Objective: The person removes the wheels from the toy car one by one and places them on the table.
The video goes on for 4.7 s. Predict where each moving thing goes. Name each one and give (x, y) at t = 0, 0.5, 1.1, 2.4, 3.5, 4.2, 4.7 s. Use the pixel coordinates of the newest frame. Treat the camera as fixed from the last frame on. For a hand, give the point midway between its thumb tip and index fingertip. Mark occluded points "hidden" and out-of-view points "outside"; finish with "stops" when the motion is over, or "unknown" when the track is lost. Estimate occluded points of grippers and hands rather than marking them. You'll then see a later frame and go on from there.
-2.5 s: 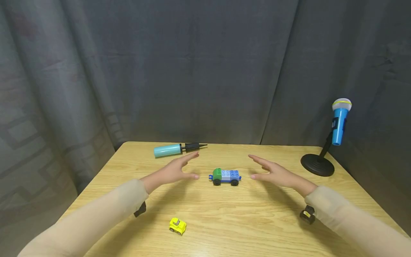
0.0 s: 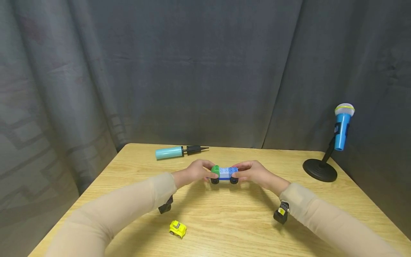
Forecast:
blue and green block toy car: (224, 173) (219, 170) (216, 170) (210, 162) (211, 161) (207, 163) (205, 165)
black toy wheel: (234, 181) (230, 176) (227, 174) (220, 157) (220, 157) (219, 159) (223, 154)
black toy wheel: (215, 181) (210, 180) (206, 181) (206, 174) (207, 174) (203, 176) (200, 178)
left hand: (220, 175) (224, 174) (222, 175) (217, 163) (217, 163) (212, 165) (209, 168)
right hand: (235, 173) (230, 169) (225, 166) (222, 165) (220, 164) (222, 165) (227, 158)

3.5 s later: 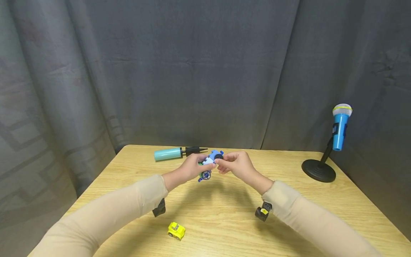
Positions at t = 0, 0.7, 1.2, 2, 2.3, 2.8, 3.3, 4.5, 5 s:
black toy wheel: (218, 158) (218, 159) (222, 155) (216, 163) (214, 167) stops
black toy wheel: (205, 175) (202, 177) (199, 179) (198, 180) (198, 181) (198, 180) (198, 180) (205, 173) (208, 171)
left hand: (216, 164) (211, 166) (208, 169) (208, 170) (207, 170) (207, 170) (207, 169) (212, 161) (215, 159)
right hand: (219, 165) (221, 165) (226, 158) (220, 162) (218, 166) (217, 167) (217, 166) (215, 175) (210, 179)

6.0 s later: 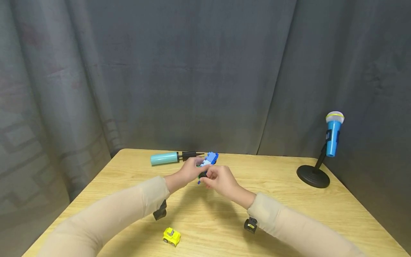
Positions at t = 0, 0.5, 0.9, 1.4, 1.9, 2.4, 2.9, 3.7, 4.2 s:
blue and green block toy car: (207, 163) (204, 159) (202, 162) (201, 168) (202, 169) (203, 170) (204, 171) (206, 170) (208, 172)
black toy wheel: (203, 176) (207, 173) (216, 168) (222, 165) (223, 169) stops
left hand: (211, 163) (210, 159) (207, 162) (205, 168) (206, 169) (207, 170) (209, 172) (212, 171) (213, 175)
right hand: (206, 183) (210, 179) (219, 174) (227, 166) (229, 169) (228, 172) (231, 168) (222, 156) (216, 166)

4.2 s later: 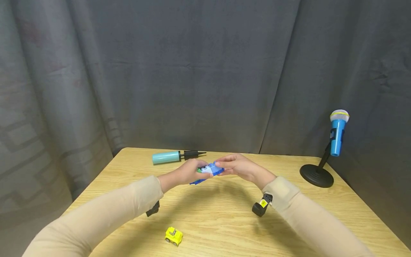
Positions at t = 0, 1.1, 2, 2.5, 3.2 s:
blue and green block toy car: (209, 171) (216, 152) (209, 157) (214, 162) (221, 172)
black toy wheel: hidden hidden hidden (220, 152) (234, 169)
black toy wheel: hidden hidden hidden (222, 172) (221, 186)
left hand: (214, 174) (212, 162) (213, 161) (216, 162) (222, 172)
right hand: (218, 166) (230, 153) (217, 168) (229, 153) (231, 161)

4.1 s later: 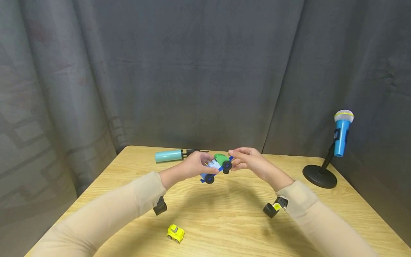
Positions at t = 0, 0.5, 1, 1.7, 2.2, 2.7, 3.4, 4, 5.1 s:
black toy wheel: (227, 165) (225, 162) (224, 161) (223, 160) (229, 156) (237, 152) (240, 164) (240, 171) (240, 171)
right hand: (231, 156) (227, 169) (225, 168) (224, 166) (232, 161) (242, 157) (245, 164) (246, 170) (246, 159)

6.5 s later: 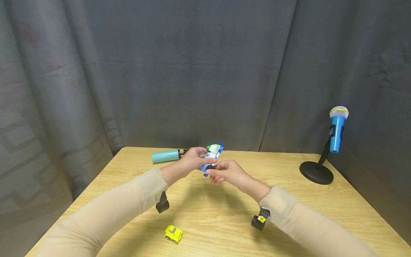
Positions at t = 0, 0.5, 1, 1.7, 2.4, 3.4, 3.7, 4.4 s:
black toy wheel: (210, 168) (209, 168) (210, 169) (213, 166) (233, 159) (253, 161) (255, 167) (254, 171)
left hand: (213, 157) (212, 157) (216, 157) (212, 159) (209, 161) (210, 164) (209, 165) (212, 167)
right hand: (211, 176) (211, 177) (211, 178) (215, 172) (238, 162) (259, 161) (261, 167) (260, 172)

